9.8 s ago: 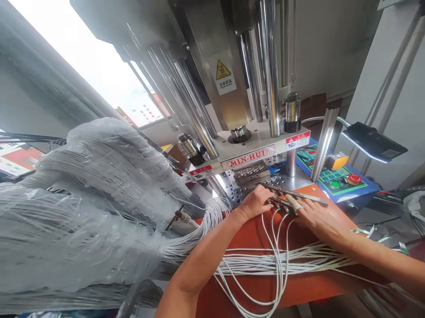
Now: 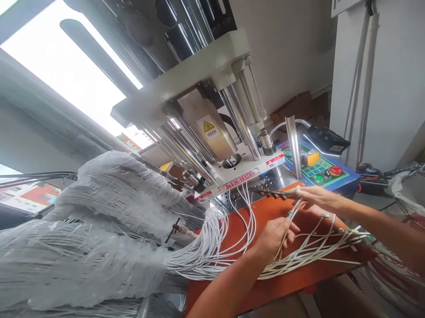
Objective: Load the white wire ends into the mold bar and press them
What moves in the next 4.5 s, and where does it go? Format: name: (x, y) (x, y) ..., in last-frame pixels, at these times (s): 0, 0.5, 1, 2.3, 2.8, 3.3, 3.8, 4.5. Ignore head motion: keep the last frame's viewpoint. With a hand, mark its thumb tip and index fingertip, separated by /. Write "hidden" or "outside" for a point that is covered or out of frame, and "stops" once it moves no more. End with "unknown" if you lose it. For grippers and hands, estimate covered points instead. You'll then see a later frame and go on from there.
small bunch of white wires: (287, 225) (283, 229) (276, 235) (272, 243) (271, 244) (268, 235) stops
left hand: (291, 218)/(298, 232) (292, 205)/(293, 214) (286, 206)/(287, 211) (278, 215)/(279, 217) (278, 213)/(278, 212) (261, 201)/(265, 200) (261, 202)/(262, 204) (269, 208)/(270, 214)
right hand: (298, 188)/(288, 192) (288, 204)/(277, 200) (289, 200)/(277, 188) (282, 211)/(281, 210) (281, 212)/(279, 208) (276, 213)/(278, 207) stops

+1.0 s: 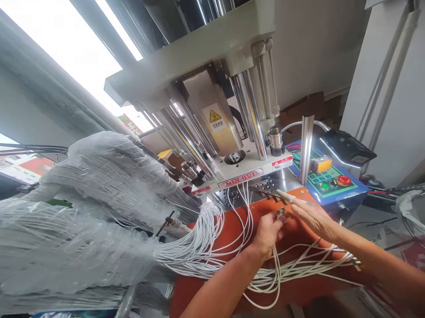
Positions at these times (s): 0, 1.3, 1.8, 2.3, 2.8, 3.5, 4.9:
long metal mold bar: (279, 198) (275, 206) stops
small bunch of white wires: (275, 245) (269, 252) (268, 252) (265, 243) (265, 243) (264, 245) (267, 242)
left hand: (290, 215)/(289, 220) (278, 223)/(280, 224) (279, 220)/(279, 219) (262, 205)/(266, 205) (262, 207)/(262, 208) (270, 213)/(269, 220) (263, 207)/(263, 209)
right hand: (293, 209)/(281, 193) (282, 218)/(281, 217) (281, 220)/(279, 215) (277, 220)/(278, 213) (277, 220)/(281, 215) stops

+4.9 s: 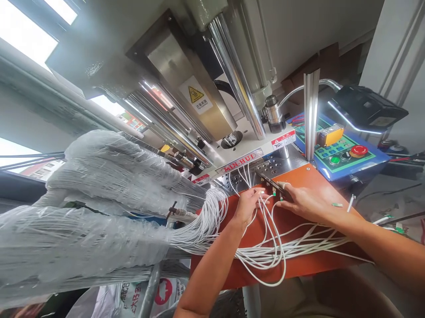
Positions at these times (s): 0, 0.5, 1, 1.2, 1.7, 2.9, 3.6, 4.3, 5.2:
long metal mold bar: (276, 188) (278, 188) (277, 188) (278, 188) (278, 189) (278, 189) (278, 189) (280, 192) (283, 197)
small bunch of white wires: (242, 179) (242, 179) (242, 179) (242, 179) (242, 179) (242, 179) (242, 179) (242, 179) (236, 189)
small bunch of white wires: (269, 223) (269, 222) (267, 222) (268, 223) (267, 224) (266, 222) (266, 223) (272, 223) (280, 211)
left hand: (264, 190)/(264, 191) (264, 188)/(259, 187) (269, 193)/(272, 193) (268, 192)/(271, 191) (266, 192)/(270, 192) (263, 186)/(262, 190) (263, 186)/(261, 190) (270, 187)/(267, 191) (230, 170)/(231, 174)
right hand: (280, 201)/(284, 195) (279, 202)/(282, 195) (279, 201)/(281, 194) (280, 202)/(281, 194) (280, 202)/(280, 192) (280, 204)/(278, 192) (281, 202)/(279, 191) (288, 208)/(289, 200) (248, 164)/(251, 158)

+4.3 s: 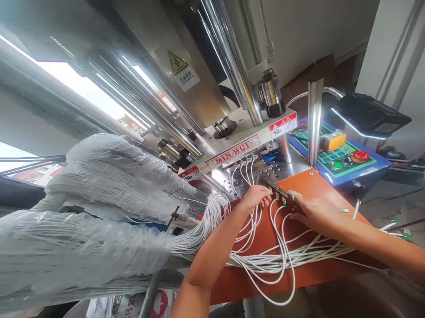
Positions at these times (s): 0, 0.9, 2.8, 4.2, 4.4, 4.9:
long metal mold bar: (247, 162) (237, 165) hidden (289, 182) (292, 183) (281, 186)
long metal mold bar: (284, 196) (287, 201) (287, 201) (287, 201) (300, 206) (298, 202)
small bunch of white wires: (246, 177) (235, 195) (240, 185) (190, 238) (190, 238) hidden
small bunch of white wires: (276, 228) (283, 216) (283, 216) (283, 216) (285, 221) (286, 223)
left hand: (273, 191)/(270, 195) (233, 174)/(234, 178) unknown
right hand: (293, 213)/(293, 204) (252, 168)/(254, 162) (251, 148)/(251, 144) (326, 175)/(328, 176) (328, 175)/(329, 176) (300, 184)/(302, 182)

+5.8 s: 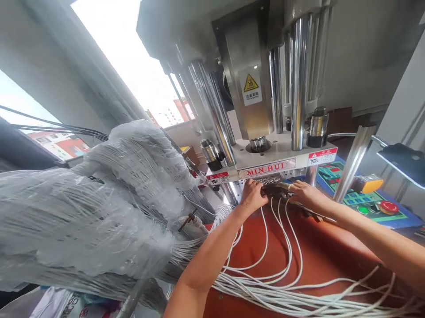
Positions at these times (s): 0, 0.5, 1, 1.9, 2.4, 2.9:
long metal mold bar: (276, 189) (266, 181) (263, 182) (263, 181) (268, 180) (272, 179)
small bunch of white wires: (280, 225) (266, 210) (265, 214) (267, 211) (265, 213) (266, 215)
left hand: (266, 197)/(265, 190) (255, 183)/(250, 183) (251, 179)/(253, 178) (252, 192)/(255, 187) (265, 189)/(265, 185) (269, 189)/(269, 182)
right hand: (292, 197)/(288, 195) (271, 176)/(268, 170) unknown

